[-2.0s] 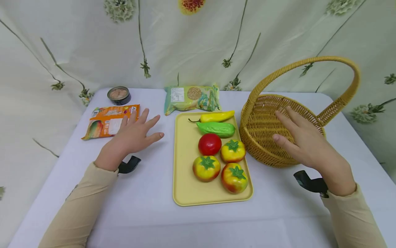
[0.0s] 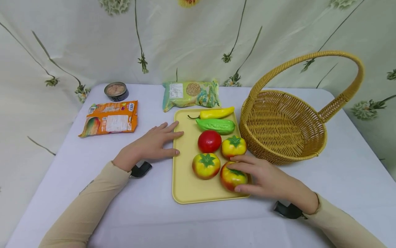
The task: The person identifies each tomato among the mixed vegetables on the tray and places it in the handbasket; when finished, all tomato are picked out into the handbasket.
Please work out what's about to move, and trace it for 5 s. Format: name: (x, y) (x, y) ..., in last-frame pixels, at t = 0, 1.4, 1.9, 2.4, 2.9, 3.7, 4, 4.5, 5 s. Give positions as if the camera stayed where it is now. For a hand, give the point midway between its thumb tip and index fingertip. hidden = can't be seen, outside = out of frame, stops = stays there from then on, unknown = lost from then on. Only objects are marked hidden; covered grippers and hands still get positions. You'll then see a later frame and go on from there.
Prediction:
yellow-red tomato with green stem: (234, 176) (239, 171) (256, 143) (265, 123) (266, 125) (264, 131) (263, 132) stops
right hand: (223, 178) (228, 173) (245, 144) (255, 121) (255, 122) (252, 128) stops

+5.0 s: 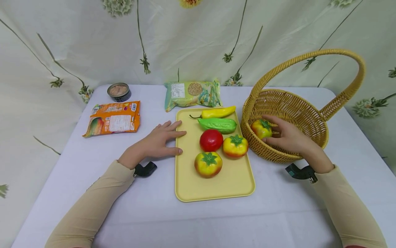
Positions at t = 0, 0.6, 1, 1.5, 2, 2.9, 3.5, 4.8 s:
yellow-red tomato with green stem: (235, 147) (235, 147) (235, 147) (235, 147) (235, 147) (234, 146) (233, 154) (233, 159)
right hand: (254, 127) (255, 126) (259, 122) (259, 125) (242, 143) (226, 154) (224, 156) (221, 159)

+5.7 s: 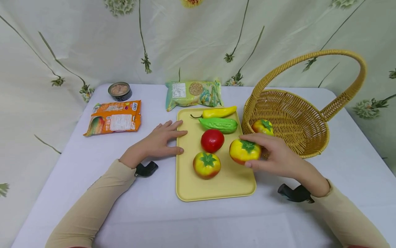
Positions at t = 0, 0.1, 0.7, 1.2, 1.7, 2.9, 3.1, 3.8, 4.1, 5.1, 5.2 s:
yellow-red tomato with green stem: (245, 151) (249, 147) (283, 121) (292, 116) (290, 118) (286, 126) (285, 125) (283, 127) stops
right hand: (235, 151) (239, 148) (272, 120) (281, 111) (279, 113) (274, 122) (275, 122) (274, 120) stops

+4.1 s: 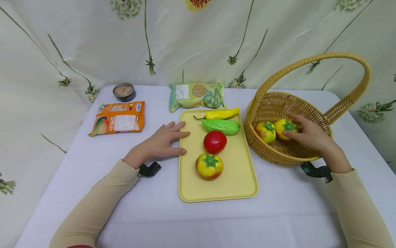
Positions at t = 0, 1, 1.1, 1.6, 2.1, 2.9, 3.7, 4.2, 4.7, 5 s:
right hand: (277, 122) (278, 120) (278, 120) (279, 117) (268, 124) (214, 156) (204, 167) (204, 172) (203, 171) (200, 174)

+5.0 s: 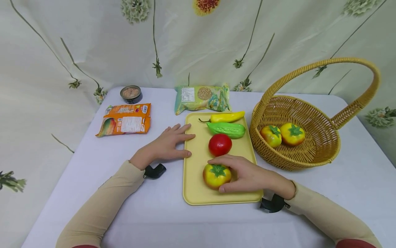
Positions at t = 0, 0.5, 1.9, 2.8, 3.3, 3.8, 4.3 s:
yellow-red tomato with green stem: (217, 176) (218, 176) (220, 174) (261, 153) (280, 141) (289, 139) (291, 145)
right hand: (205, 176) (206, 177) (207, 175) (247, 153) (266, 142) (276, 137) (276, 144)

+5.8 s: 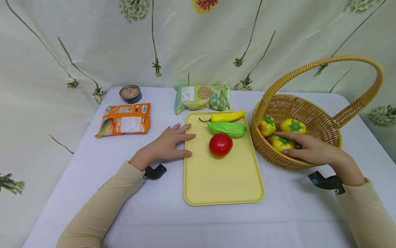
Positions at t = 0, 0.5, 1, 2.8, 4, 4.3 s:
yellow-red tomato with green stem: (283, 143) (282, 144) (280, 143) (275, 141) stops
right hand: (269, 144) (271, 144) (269, 142) (275, 133) (215, 146) (214, 147)

